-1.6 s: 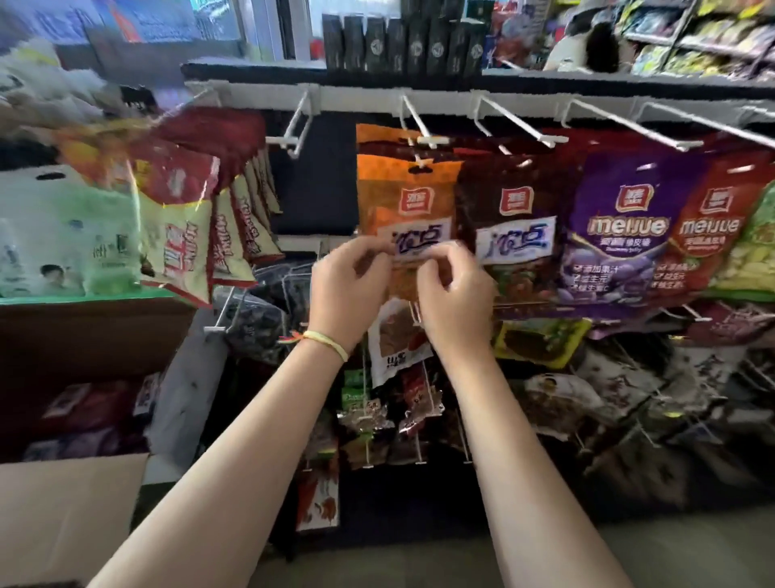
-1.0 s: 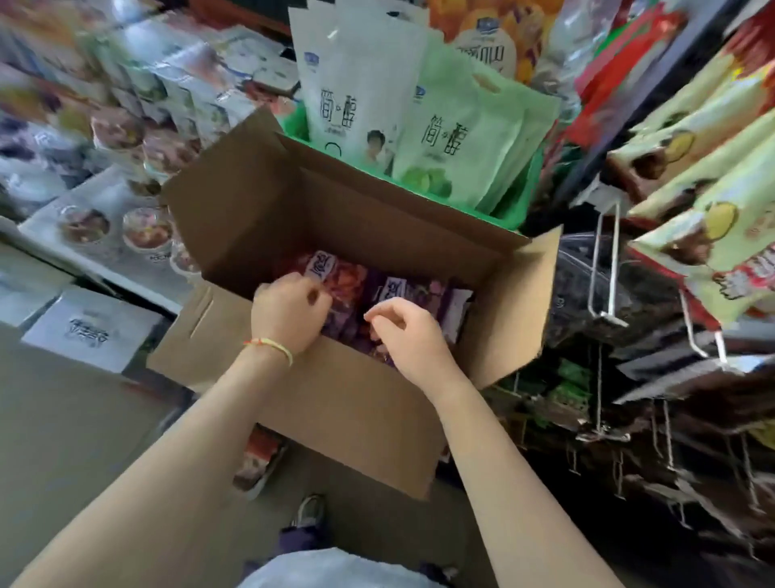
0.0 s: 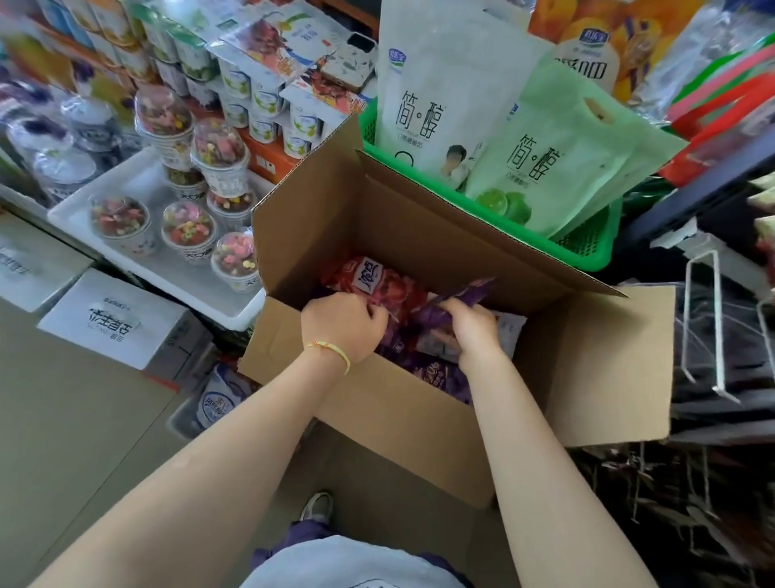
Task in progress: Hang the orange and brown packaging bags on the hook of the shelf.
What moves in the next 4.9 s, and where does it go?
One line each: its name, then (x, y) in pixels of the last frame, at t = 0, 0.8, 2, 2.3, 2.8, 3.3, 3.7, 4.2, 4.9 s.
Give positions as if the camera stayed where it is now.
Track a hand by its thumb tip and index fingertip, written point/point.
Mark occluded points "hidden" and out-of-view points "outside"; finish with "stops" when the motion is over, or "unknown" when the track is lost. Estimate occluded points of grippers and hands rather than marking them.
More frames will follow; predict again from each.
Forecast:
purple grape candy bag: (451, 306) (637, 356) outside outside outside stops
red strawberry candy bag: (375, 285) (375, 285) (375, 285) (375, 285) (375, 285) (375, 285) (375, 285) (376, 287) (418, 277)
left hand: (377, 299)/(358, 329) (670, 280)/(689, 268) outside outside outside (482, 330)/(478, 352) (355, 309)/(345, 333) (357, 305)/(347, 327) (368, 301)/(353, 329)
right hand: (442, 303)/(439, 301) outside outside outside outside (538, 377)/(528, 391) (423, 321)/(414, 321) (394, 307)/(389, 309) (421, 292)/(415, 284)

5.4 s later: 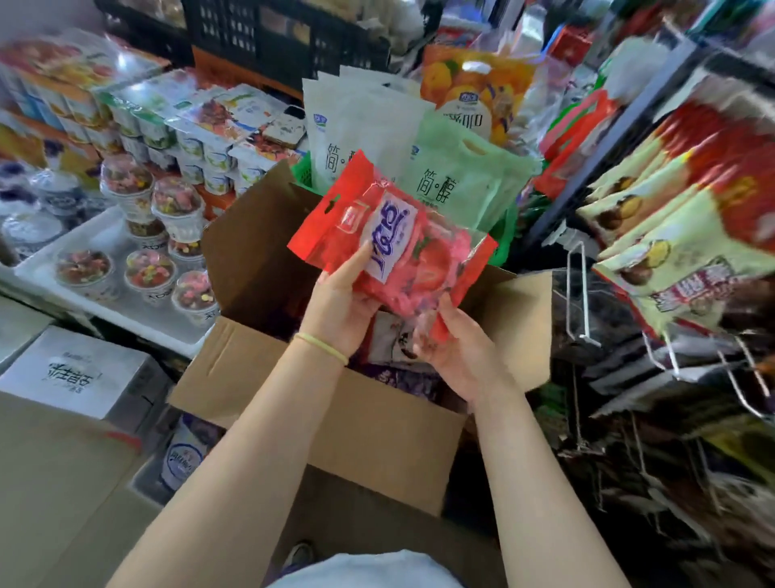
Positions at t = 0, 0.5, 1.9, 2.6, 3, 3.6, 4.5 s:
red strawberry candy bag: (394, 246) (673, 314) outside outside outside outside hidden
left hand: (377, 248)/(380, 238) (728, 307)/(723, 284) outside outside outside outside (306, 339)/(303, 343)
right hand: (436, 296)/(424, 317) outside/(732, 296) outside outside outside outside (381, 342)/(371, 356)

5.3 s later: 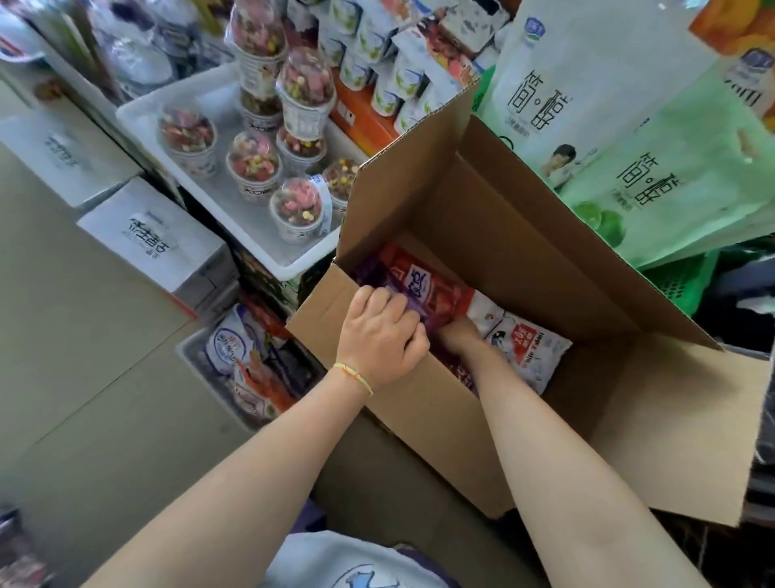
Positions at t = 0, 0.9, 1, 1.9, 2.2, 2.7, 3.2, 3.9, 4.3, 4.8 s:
purple grape candy bag: (390, 289) (530, 295) (562, 275) outside outside outside outside stops
left hand: (415, 311)/(402, 320) (459, 289)/(447, 330) (495, 259)/(509, 294) outside outside outside outside (475, 313)/(447, 311) (448, 296)/(432, 320) (447, 294)/(433, 318)
right hand: (430, 323)/(438, 321) (574, 298)/(562, 306) (635, 322)/(620, 325) outside outside outside outside (526, 341)/(511, 348) (465, 306)/(456, 309) (433, 283)/(430, 296)

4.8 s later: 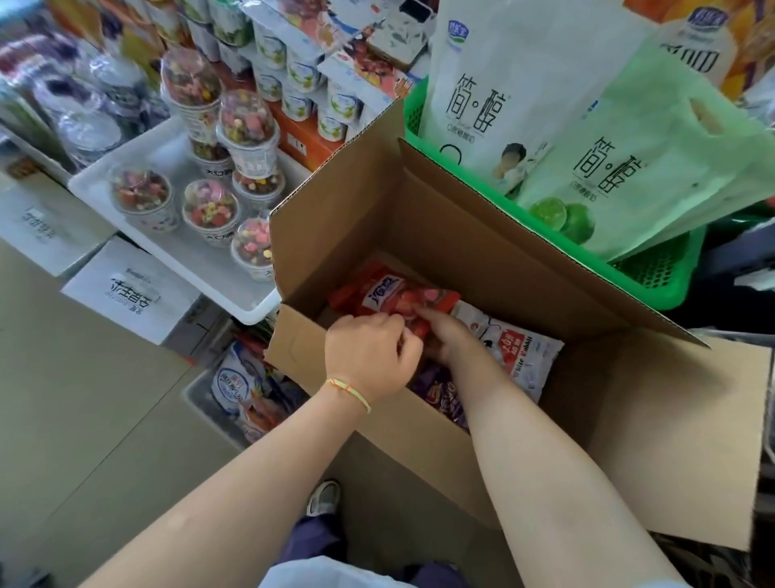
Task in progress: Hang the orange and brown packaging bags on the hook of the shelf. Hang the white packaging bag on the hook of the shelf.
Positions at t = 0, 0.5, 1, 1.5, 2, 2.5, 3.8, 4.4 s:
red strawberry candy bag: (394, 299) (454, 309) (532, 310) outside outside outside hidden hidden
left hand: (405, 322)/(394, 349) (414, 317)/(390, 350) (513, 283)/(522, 262) outside outside unknown
right hand: (405, 304)/(407, 315) (480, 330)/(474, 322) (676, 421)/(607, 376) unknown

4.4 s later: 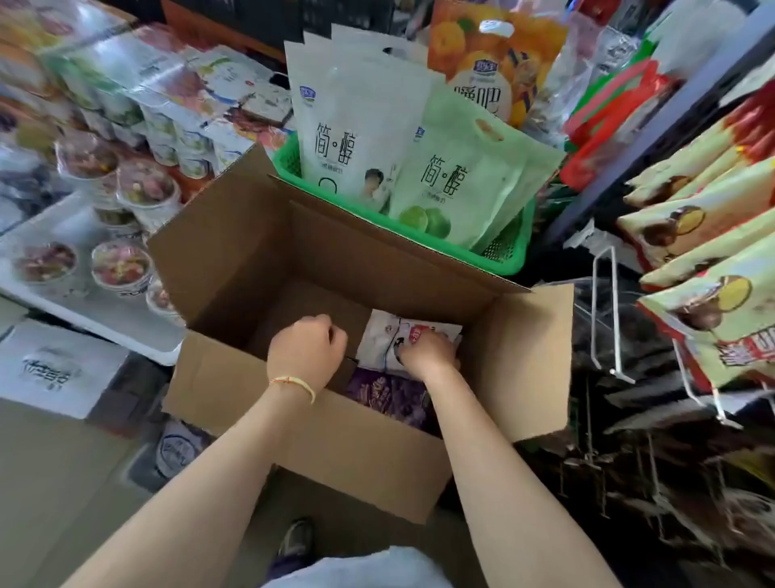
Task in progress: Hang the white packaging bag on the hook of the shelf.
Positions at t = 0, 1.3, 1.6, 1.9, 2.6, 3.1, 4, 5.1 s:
white White Rabbit candy bag: (407, 343) (374, 320) (340, 284) (374, 226) outside outside outside outside
left hand: (333, 325)/(325, 340) (348, 321)/(335, 342) (374, 256)/(347, 258) (389, 236)/(387, 218) outside outside outside (389, 322)/(390, 323)
right hand: (401, 341)/(415, 335) (403, 332)/(407, 309) (384, 324)/(385, 305) (439, 291)/(467, 291) outside outside outside (462, 345)/(451, 359)

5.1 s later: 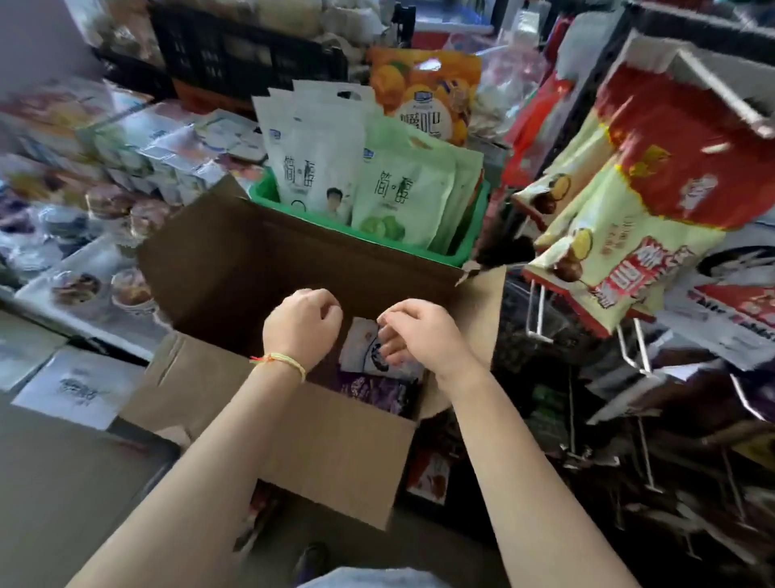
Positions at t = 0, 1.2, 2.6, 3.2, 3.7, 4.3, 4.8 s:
white White Rabbit candy bag: (375, 349) (353, 340) (657, 331) outside outside outside hidden
white White Rabbit candy bag: hidden (386, 343) (386, 343) (386, 343) (386, 343) (378, 341) (371, 339)
left hand: (332, 304)/(338, 308) (299, 324)/(290, 348) (688, 258)/(676, 256) outside outside (455, 282)/(455, 286) (312, 337)/(300, 348)
right hand: (389, 316)/(379, 328) (352, 349)/(371, 363) outside/(731, 227) outside outside (507, 319)/(495, 339) (367, 328)/(389, 326)

